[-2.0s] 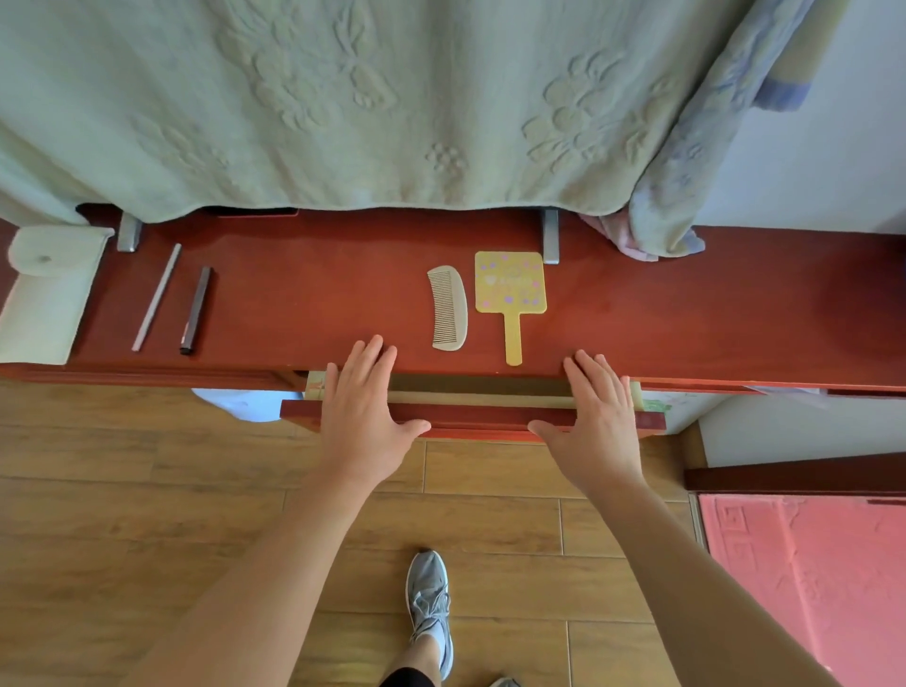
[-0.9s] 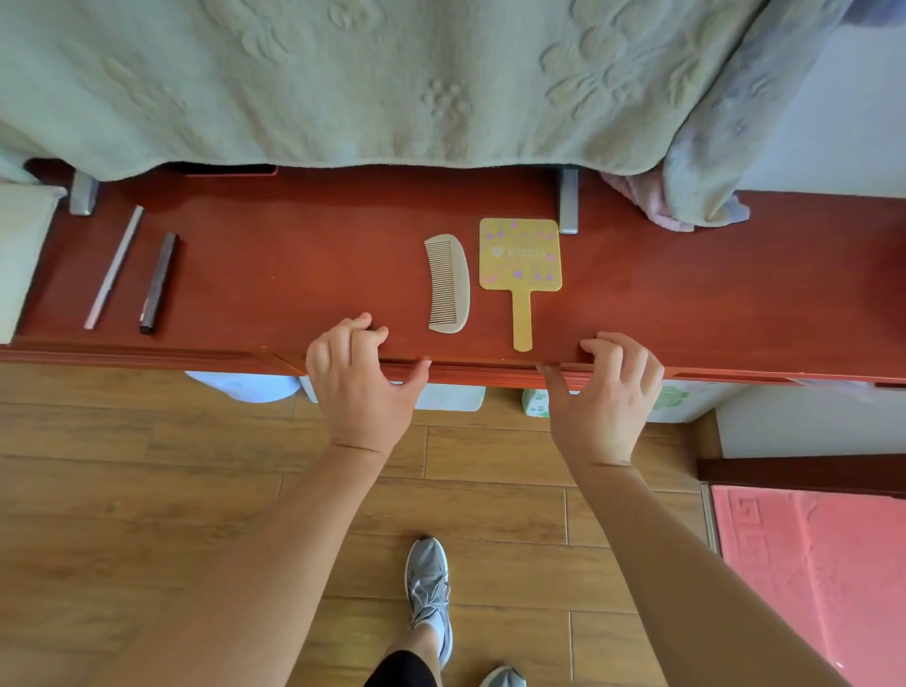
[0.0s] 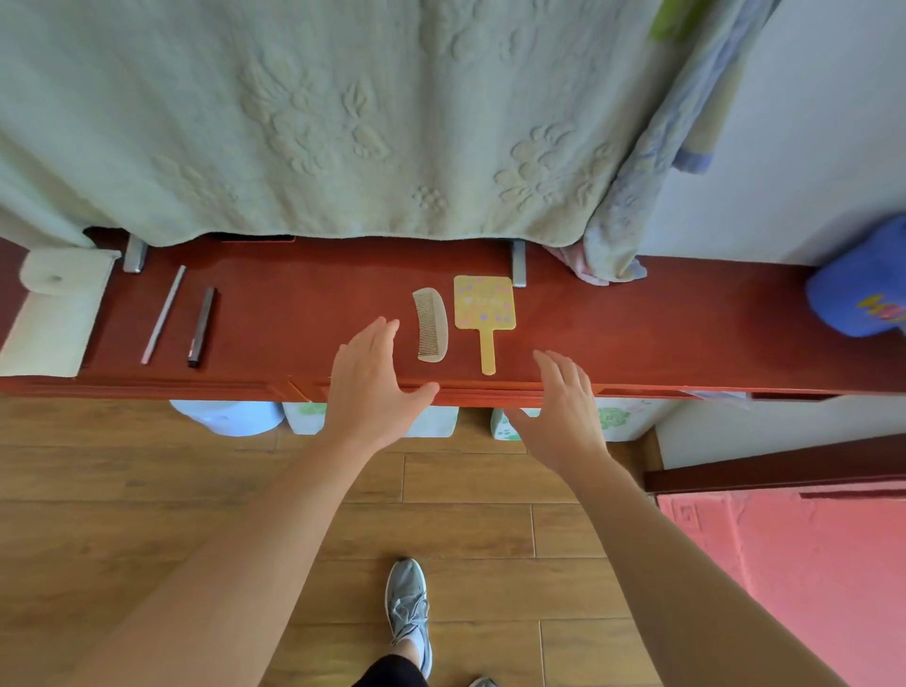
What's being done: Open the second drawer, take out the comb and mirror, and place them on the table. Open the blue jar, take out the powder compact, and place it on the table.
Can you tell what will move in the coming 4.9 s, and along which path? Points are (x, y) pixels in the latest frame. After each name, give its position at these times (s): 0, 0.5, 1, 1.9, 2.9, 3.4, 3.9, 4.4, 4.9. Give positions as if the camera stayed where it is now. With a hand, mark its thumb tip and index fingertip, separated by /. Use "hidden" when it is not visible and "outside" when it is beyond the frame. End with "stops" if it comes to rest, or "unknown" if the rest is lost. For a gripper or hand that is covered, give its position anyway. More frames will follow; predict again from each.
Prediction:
left hand: (435, 378)/(391, 317) (467, 342)/(424, 269) (507, 322)/(469, 246) (884, 394)/(849, 321) outside outside outside outside outside
right hand: (508, 401)/(539, 347) (554, 365)/(598, 305) (658, 359)/(705, 291) outside outside outside outside outside outside

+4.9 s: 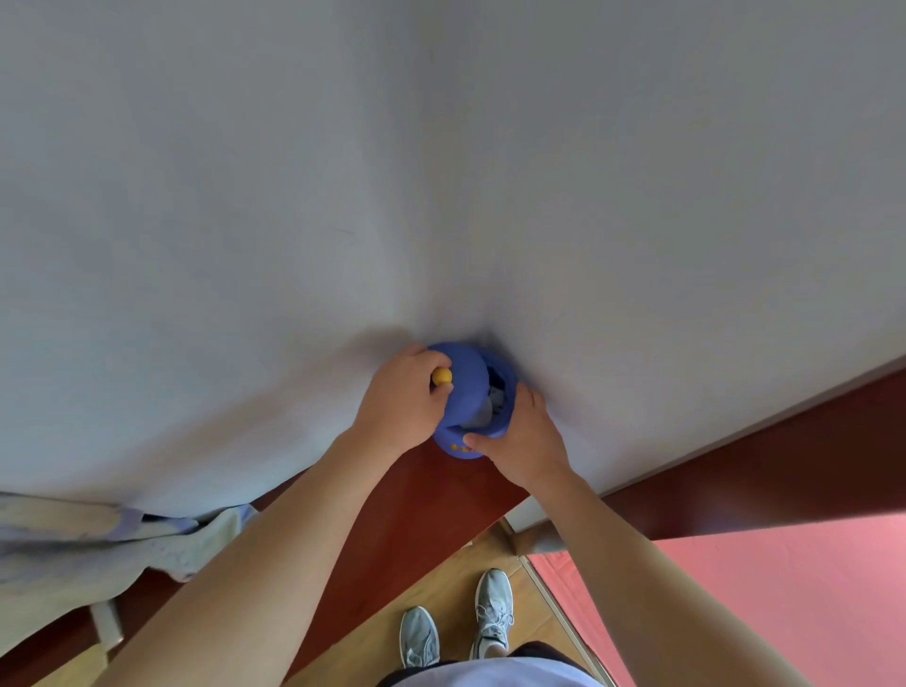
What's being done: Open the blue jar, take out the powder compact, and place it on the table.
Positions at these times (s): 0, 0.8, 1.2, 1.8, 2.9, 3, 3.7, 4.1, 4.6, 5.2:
blue jar lid with yellow knob: (449, 384) (404, 473) stops
round white powder compact: (481, 412) (481, 412) (481, 412) (481, 412) (481, 412) (481, 412) (474, 392) (445, 390) (365, 468) (338, 511)
left hand: (441, 378)/(445, 368) (391, 471)/(396, 477) (397, 466)/(400, 465) (447, 389)/(448, 377) (464, 400)/(467, 403) (463, 400)/(469, 402) (462, 380)/(472, 366) (426, 387)/(435, 366) (352, 467)/(364, 446) (335, 507)/(335, 494)
right hand: (462, 436)/(501, 385) (467, 448)/(516, 389) (468, 438)/(513, 384) (466, 433)/(505, 382) (468, 432)/(506, 383) (468, 433)/(507, 383) (469, 434)/(502, 383) (468, 435)/(502, 382) (467, 436)/(511, 384) (465, 436)/(519, 381)

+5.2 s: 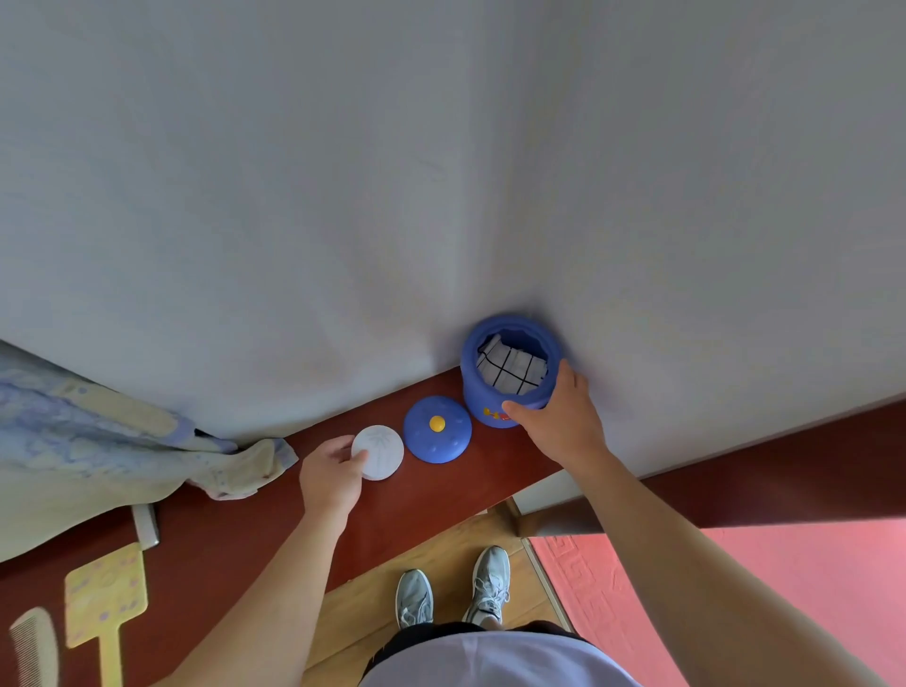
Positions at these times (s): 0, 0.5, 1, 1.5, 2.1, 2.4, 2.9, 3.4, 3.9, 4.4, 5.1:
blue jar lid with yellow knob: (437, 429) (437, 429) (437, 429) (437, 429) (443, 426) (437, 416) (447, 380) (501, 352) (519, 354) stops
left hand: (365, 454)/(366, 441) (366, 450)/(366, 439) (365, 450)/(364, 437) (422, 421)/(417, 400) (439, 422)/(440, 425) (428, 413)/(436, 407) (436, 379)/(442, 370) (497, 349)/(496, 352) (515, 351)/(506, 360) (523, 354)/(516, 359) (519, 359)/(516, 353)

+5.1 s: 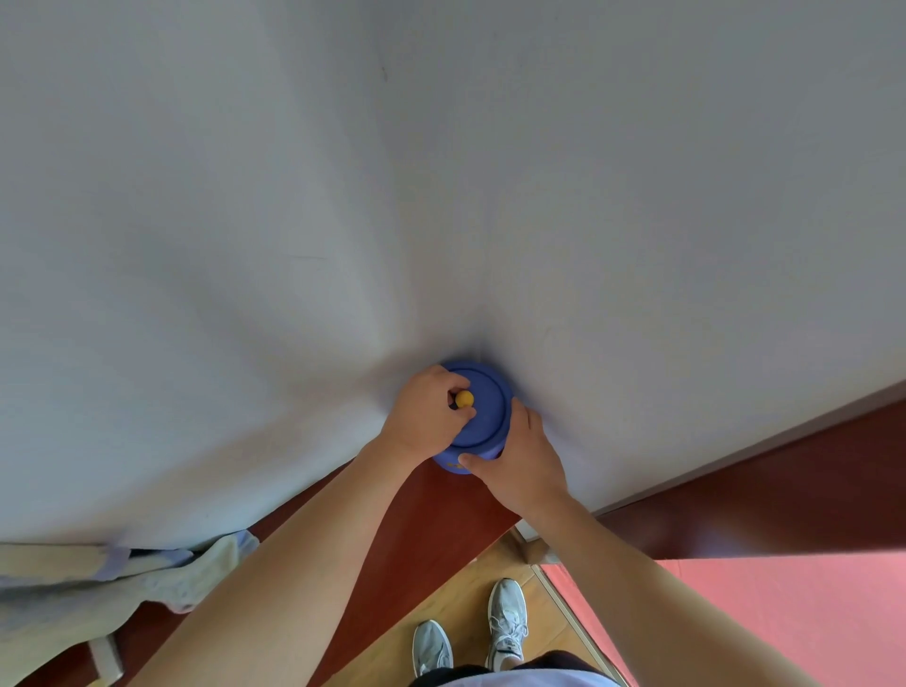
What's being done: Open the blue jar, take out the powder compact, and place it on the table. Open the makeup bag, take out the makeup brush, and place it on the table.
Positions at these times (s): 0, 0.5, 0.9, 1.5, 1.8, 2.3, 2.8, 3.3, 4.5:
left hand: (468, 407)/(463, 401) (465, 411)/(459, 378) (449, 418)/(435, 383) (368, 463)/(353, 420) (326, 487)/(315, 444) (325, 565)/(296, 518) outside outside unknown
right hand: (459, 455)/(500, 397) (460, 458)/(494, 401) (460, 450)/(493, 386) (464, 444)/(470, 403) (450, 460)/(461, 415) (483, 474)/(487, 461) (325, 656)/(338, 614) outside unknown

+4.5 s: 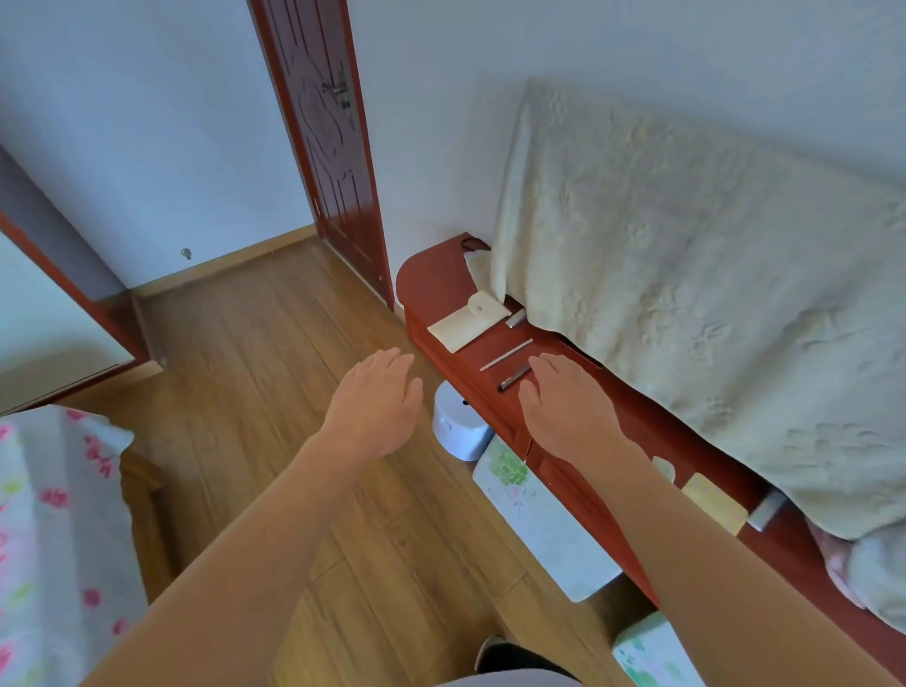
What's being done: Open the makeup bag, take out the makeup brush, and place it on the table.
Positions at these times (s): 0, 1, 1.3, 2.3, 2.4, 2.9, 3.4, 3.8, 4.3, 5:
cream makeup pouch with snap flap: (469, 322) (469, 322) (469, 322) (469, 322) (469, 322) (468, 320) (467, 318) (470, 286) (470, 258) (465, 254)
left hand: (415, 373)/(408, 350) (429, 261)/(438, 248) (461, 252)/(468, 247) (475, 279)/(486, 276) (473, 288)/(482, 282) (470, 320)/(472, 306) (468, 320)/(473, 312) (469, 290)/(479, 282) (468, 258)/(485, 258) (459, 271)/(483, 261)
right hand: (538, 386)/(542, 384) (510, 296)/(520, 302) (541, 286)/(554, 287) (507, 297)/(517, 304) (502, 299)/(512, 304) (481, 312)/(491, 302) (482, 312)/(487, 304) (483, 284)/(492, 277) (494, 240)/(496, 241) (536, 188)/(540, 191)

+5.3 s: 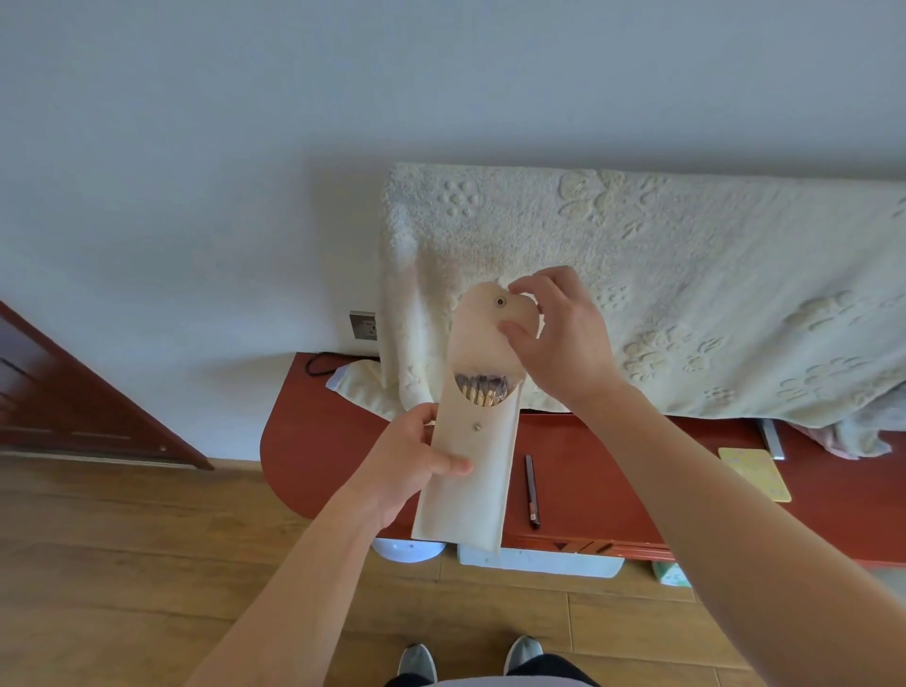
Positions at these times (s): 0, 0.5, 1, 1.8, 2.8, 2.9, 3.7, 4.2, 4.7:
cream makeup pouch with snap flap: (471, 456) (470, 445) (467, 441) (444, 452) (434, 458) (438, 448) (432, 438) (424, 437) (432, 441)
bunch of slim makeup brushes: (494, 391) (494, 391) (479, 371) (461, 363) (456, 383) (457, 392) (451, 424) (446, 432) (489, 445)
left hand: (472, 475)/(467, 423) (473, 463)/(465, 412) (466, 458)/(462, 410) (444, 469)/(446, 418) (441, 463)/(445, 422) (436, 460)/(444, 419) (440, 408)/(447, 393) (444, 403)/(439, 394) (447, 410)/(444, 399)
right hand: (508, 324)/(513, 290) (490, 350)/(487, 332) (479, 367)/(474, 360) (483, 320)/(479, 319) (514, 309)/(505, 318) (504, 317)/(501, 323) (488, 356)/(483, 357) (480, 360)/(478, 365) (518, 378)/(514, 385)

